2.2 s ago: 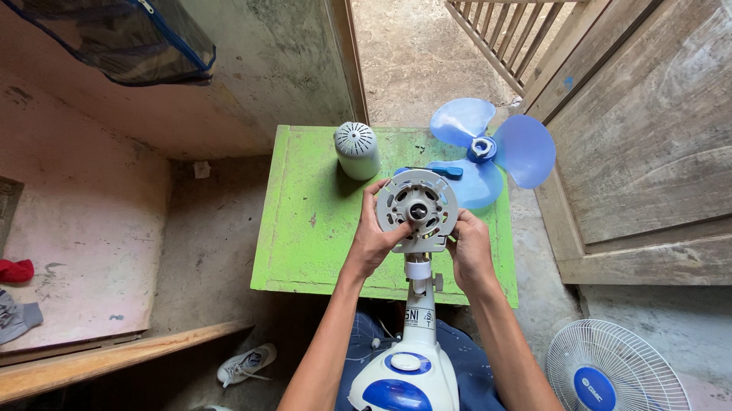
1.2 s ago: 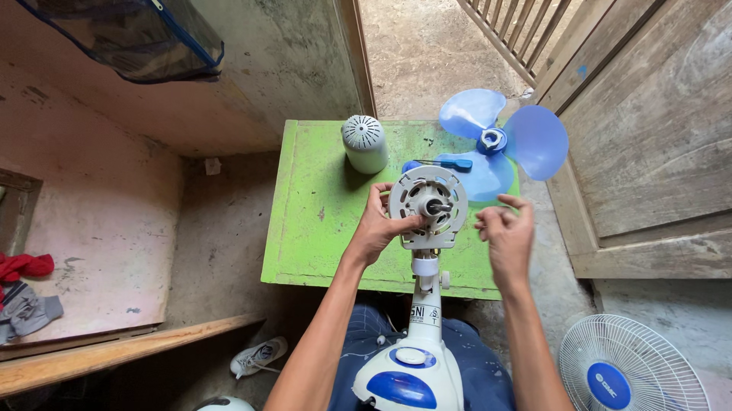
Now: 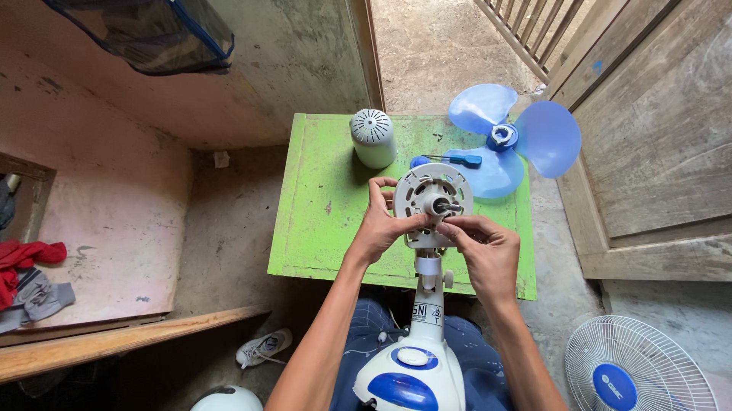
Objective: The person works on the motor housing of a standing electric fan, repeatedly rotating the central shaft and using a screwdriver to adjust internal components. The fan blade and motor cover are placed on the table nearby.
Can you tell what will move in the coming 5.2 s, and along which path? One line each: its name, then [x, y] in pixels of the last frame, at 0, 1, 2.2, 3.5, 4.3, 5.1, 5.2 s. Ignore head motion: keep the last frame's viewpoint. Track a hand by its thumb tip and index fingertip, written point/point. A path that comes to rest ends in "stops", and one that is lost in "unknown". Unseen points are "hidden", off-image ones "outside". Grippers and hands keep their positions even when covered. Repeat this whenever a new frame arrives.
white and blue fan body with exposed motor: [429, 283] [429, 283] [432, 281] [428, 282] [423, 277] [407, 274] [406, 273]
left hand: [429, 219]/[397, 183] [432, 218]/[397, 184] [435, 216]/[397, 188] [428, 217]/[389, 198] [434, 219]/[383, 194] [397, 207]/[372, 186] [400, 207]/[373, 186]
right hand: [446, 227]/[446, 218] [444, 227]/[444, 218] [445, 226]/[448, 219] [433, 225]/[472, 195] [441, 220]/[458, 187] [414, 220]/[433, 181] [412, 217]/[432, 183]

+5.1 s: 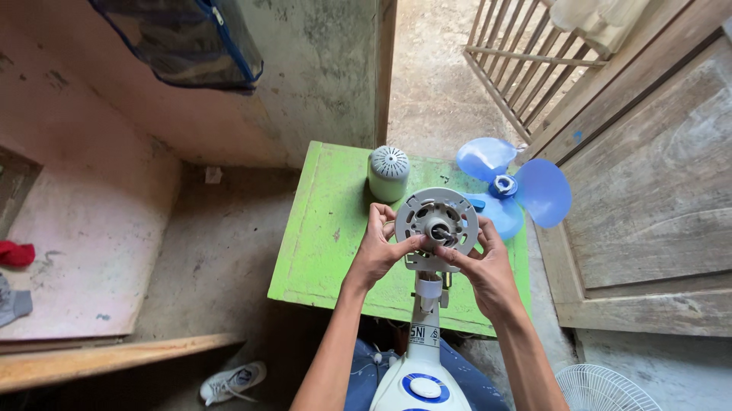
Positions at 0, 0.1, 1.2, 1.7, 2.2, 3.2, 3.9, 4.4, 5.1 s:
white and blue fan body with exposed motor: [427, 304] [426, 302] [392, 301] [380, 305] [382, 306] [382, 310] [395, 310] [400, 318] [411, 314]
left hand: [423, 238]/[396, 216] [426, 238]/[398, 216] [394, 233]/[376, 217] [381, 234]/[370, 219] [383, 234]/[371, 221] [389, 244]/[372, 226] [394, 236]/[380, 219] [416, 232]/[380, 205] [422, 227]/[401, 189]
right hand: [441, 252]/[458, 218] [440, 249]/[457, 219] [404, 247]/[428, 214] [389, 249]/[418, 218] [392, 252]/[421, 221] [397, 255]/[425, 226] [409, 257]/[443, 227] [413, 264]/[446, 231] [424, 260]/[451, 225]

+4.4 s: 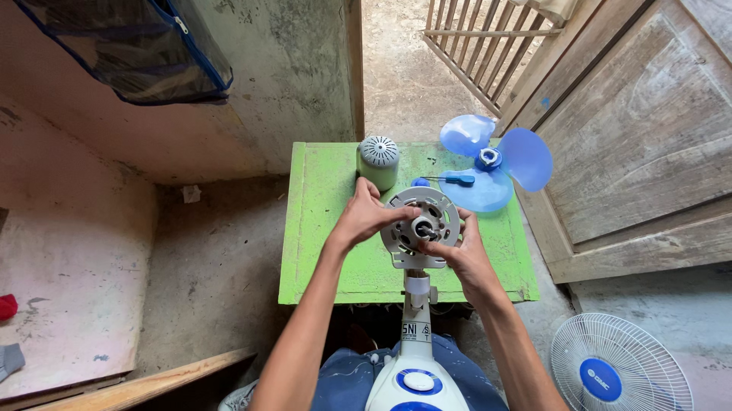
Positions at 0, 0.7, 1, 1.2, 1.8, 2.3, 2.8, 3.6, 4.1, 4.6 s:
white and blue fan body with exposed motor: [416, 301] [426, 295] [431, 295] [432, 296] [432, 293] [432, 292] [434, 299] [437, 296] [431, 289] [438, 285]
black and yellow screwdriver: [455, 258] [455, 258] [455, 258] [455, 258] [455, 258] [455, 258] [455, 258] [444, 240] [505, 218] [522, 239]
left hand: [417, 216]/[377, 196] [422, 209]/[394, 177] [427, 209]/[394, 179] [428, 210]/[394, 181] [424, 209]/[383, 188] [415, 210]/[374, 196] [418, 218]/[372, 207] [428, 213]/[377, 199] [423, 208]/[375, 193] [437, 204]/[388, 187]
right hand: [421, 247]/[445, 210] [430, 241]/[449, 203] [439, 238]/[451, 203] [442, 237]/[452, 203] [466, 217]/[452, 195] [466, 215]/[440, 198] [461, 202]/[432, 208] [438, 259]/[457, 248] [515, 235]/[522, 228] [539, 253]/[537, 240]

